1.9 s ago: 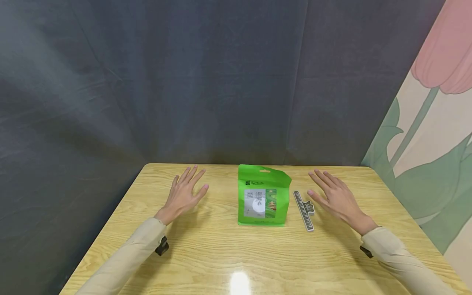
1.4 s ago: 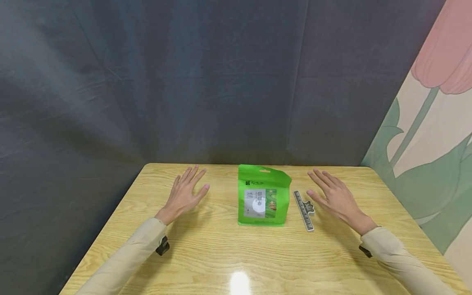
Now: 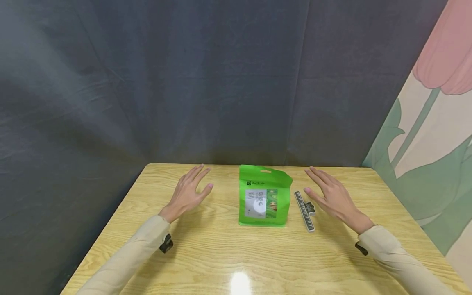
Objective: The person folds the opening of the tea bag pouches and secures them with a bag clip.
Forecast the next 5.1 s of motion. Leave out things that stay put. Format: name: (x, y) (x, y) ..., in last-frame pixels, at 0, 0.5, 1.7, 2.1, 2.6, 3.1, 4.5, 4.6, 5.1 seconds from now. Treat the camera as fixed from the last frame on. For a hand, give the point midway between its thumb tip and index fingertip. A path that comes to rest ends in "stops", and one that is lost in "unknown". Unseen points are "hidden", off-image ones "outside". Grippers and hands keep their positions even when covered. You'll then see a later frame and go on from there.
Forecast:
left hand: (216, 177) (217, 176) (222, 175) (223, 175) (227, 173) (231, 171) (244, 169) stops
right hand: (311, 180) (309, 179) (304, 179) (303, 178) (300, 177) (297, 177) (292, 178) stops

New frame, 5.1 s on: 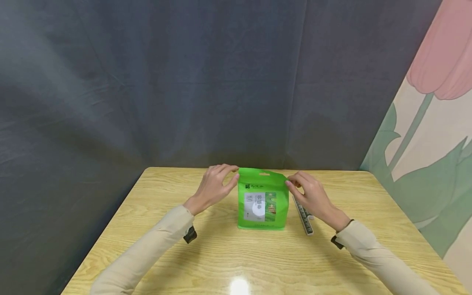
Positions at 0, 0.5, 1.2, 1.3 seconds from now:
left hand: (244, 173) (246, 171) (255, 170) (257, 171)

